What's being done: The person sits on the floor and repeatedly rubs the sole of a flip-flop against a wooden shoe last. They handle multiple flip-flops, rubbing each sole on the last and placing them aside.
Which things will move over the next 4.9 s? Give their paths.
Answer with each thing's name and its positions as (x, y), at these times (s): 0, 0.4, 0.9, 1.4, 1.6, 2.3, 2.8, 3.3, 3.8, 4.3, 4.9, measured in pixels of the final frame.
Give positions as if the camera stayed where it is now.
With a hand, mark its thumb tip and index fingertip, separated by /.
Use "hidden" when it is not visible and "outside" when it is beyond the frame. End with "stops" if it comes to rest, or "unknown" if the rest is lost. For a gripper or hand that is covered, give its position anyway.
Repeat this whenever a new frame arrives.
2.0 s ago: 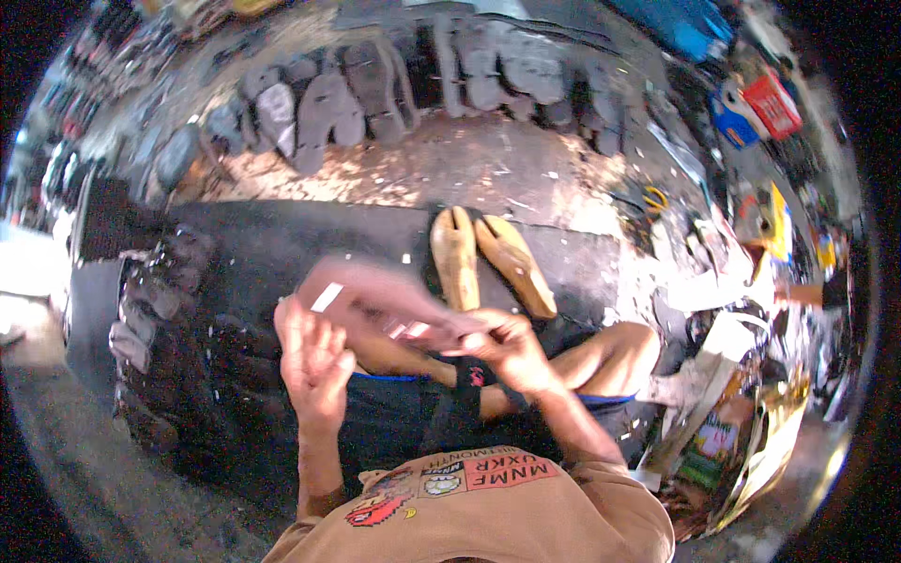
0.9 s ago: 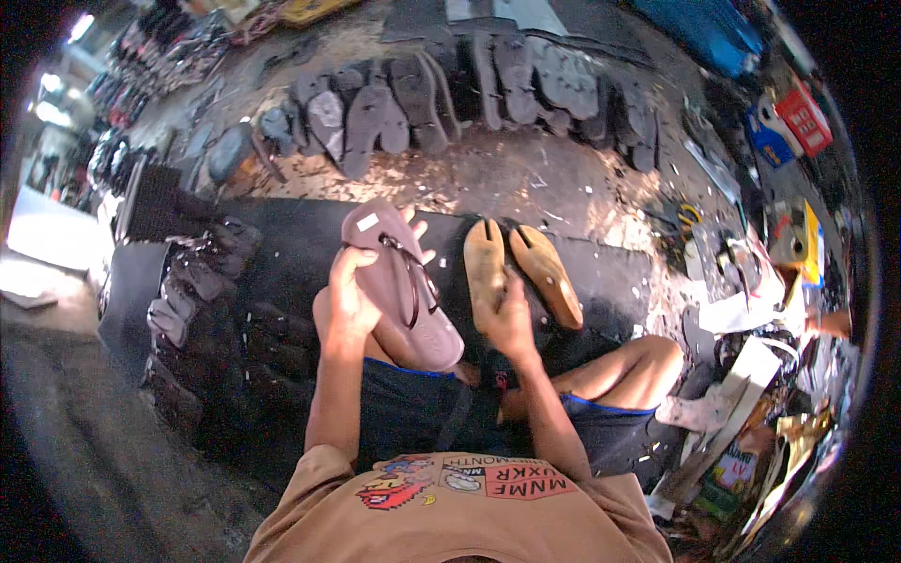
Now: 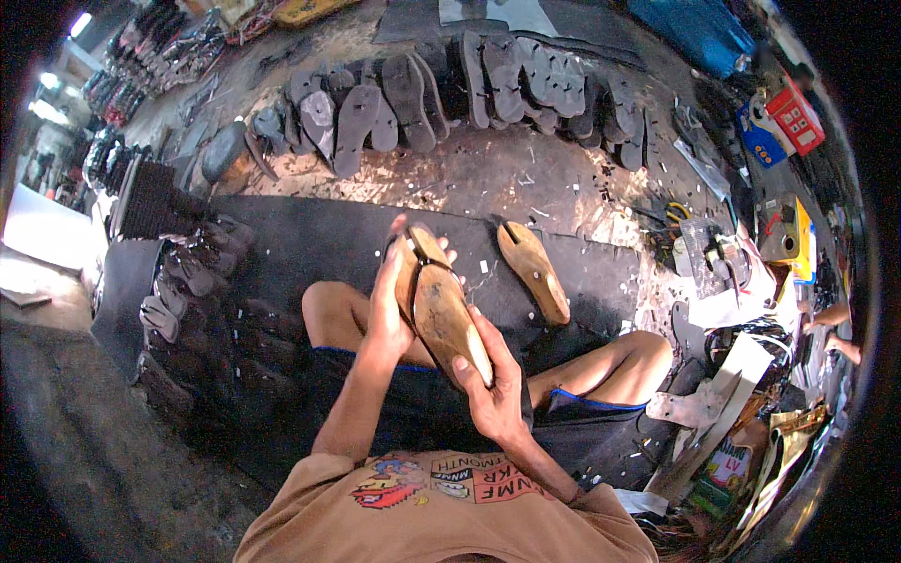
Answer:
brown flip-flop with white sticker: (420, 298) (461, 322) (488, 317) (473, 314) (448, 318) (373, 249) (436, 300) (276, 296) stops
brown flip-flop with white sticker: (628, 122) (628, 122) (628, 122) (628, 122) (628, 122) (628, 122) (628, 122) (636, 138) (415, 263) (536, 355) (408, 260)
wooden shoe last with dark smudge: (443, 312) (441, 336) (472, 330) (510, 325) (494, 335) (458, 324) (488, 273) stops
left hand: (392, 255)/(417, 234) (406, 321)/(442, 318) (468, 352)/(455, 309) (457, 332)/(451, 348) (454, 346)/(471, 348) (337, 270)/(339, 262) (399, 330)/(399, 307) (284, 318)/(286, 315) (434, 297)/(415, 248) (489, 368)/(480, 342) (360, 214)/(373, 192)
right hand: (454, 365)/(470, 315) (486, 339)/(473, 342) (476, 354)/(460, 346) (504, 393)/(484, 341) (491, 419)/(511, 331) (451, 366)/(485, 309) (477, 263)/(484, 226) (646, 126)/(658, 117) (492, 315)/(495, 294) (511, 363)/(510, 319) (538, 306)/(551, 272)

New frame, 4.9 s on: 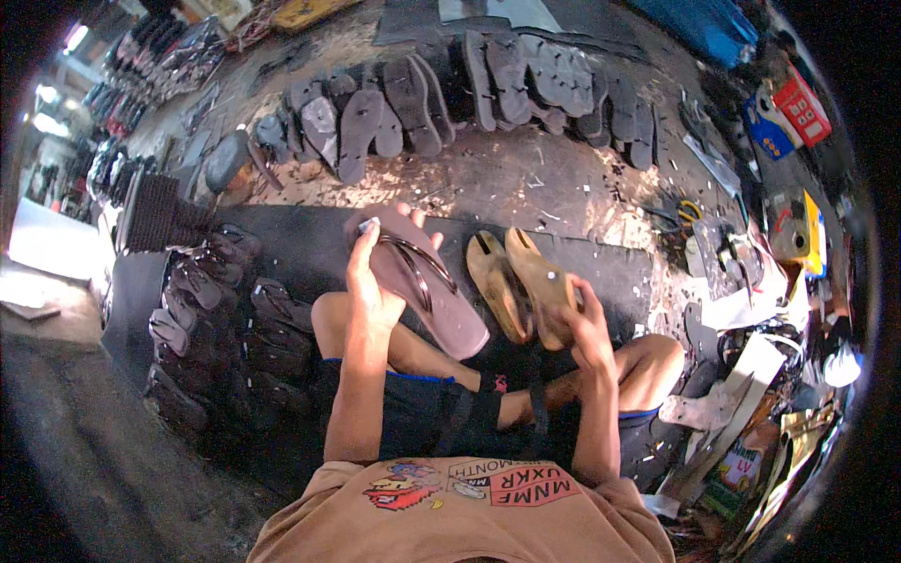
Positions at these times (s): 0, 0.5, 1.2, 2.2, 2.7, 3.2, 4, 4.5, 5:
brown flip-flop with white sticker: (420, 281) (385, 270) (449, 329) (512, 314) (433, 330) (392, 273) (318, 241) (303, 267) (303, 267)
brown flip-flop with white sticker: (510, 79) (510, 79) (510, 79) (510, 79) (510, 79) (510, 79) (512, 82) (514, 84) (463, 321)
wooden shoe last with white dot: (542, 287) (468, 339) (448, 323) (504, 325) (457, 357) (477, 362) (561, 269) stops
left hand: (369, 227)/(381, 203) (359, 243)/(339, 209) (428, 315)/(460, 313) (471, 325)/(474, 313) (487, 365)/(507, 344) (380, 280)/(424, 271) (349, 295)/(343, 289) (281, 303)/(274, 293) (455, 330)/(446, 290)
right hand: (552, 314)/(565, 278) (504, 371)/(510, 333) (468, 380)/(473, 345) (467, 411)/(535, 319) (469, 446)/(509, 339) (489, 401)/(525, 321) (481, 195)/(472, 144) (541, 105)/(544, 85) (499, 340)/(517, 296)

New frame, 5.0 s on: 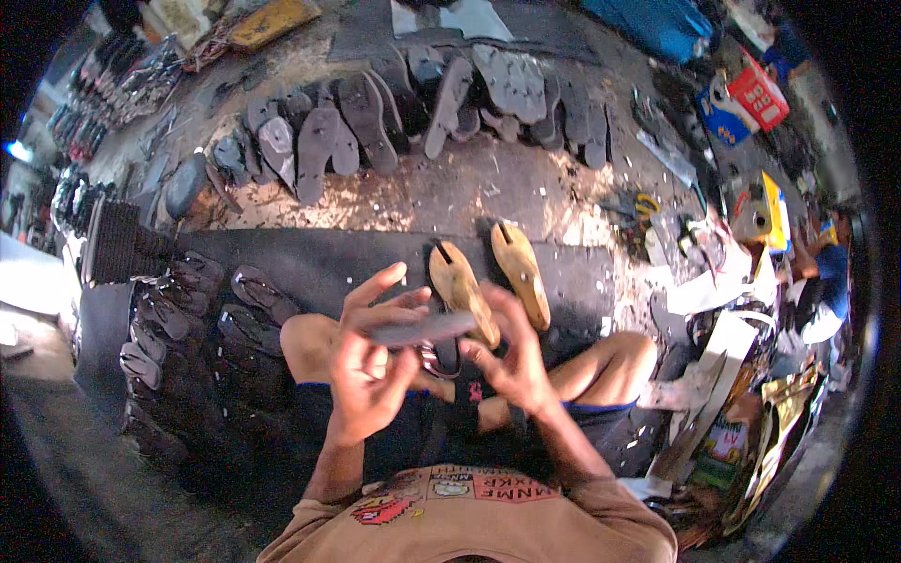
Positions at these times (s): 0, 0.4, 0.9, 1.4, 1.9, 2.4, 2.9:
brown flip-flop with white sticker: (422, 334) (501, 375) (438, 333) (348, 288) (357, 289) (382, 299) (415, 313)
wooden shoe last with white dot: (520, 273) (520, 273) (520, 273) (485, 337) (426, 341) (425, 337) (435, 328)
left hand: (416, 343)/(403, 306) (481, 386)/(414, 320) (425, 336)/(431, 294) (309, 271)/(280, 240) (334, 265)/(323, 235) (351, 255)/(351, 235) (383, 267)/(389, 241)
right hand: (461, 348)/(474, 303) (496, 388)/(500, 349) (503, 331)/(519, 288) (525, 363)/(512, 346) (465, 395)/(467, 347) (455, 391)/(465, 350) (448, 372)/(462, 332)

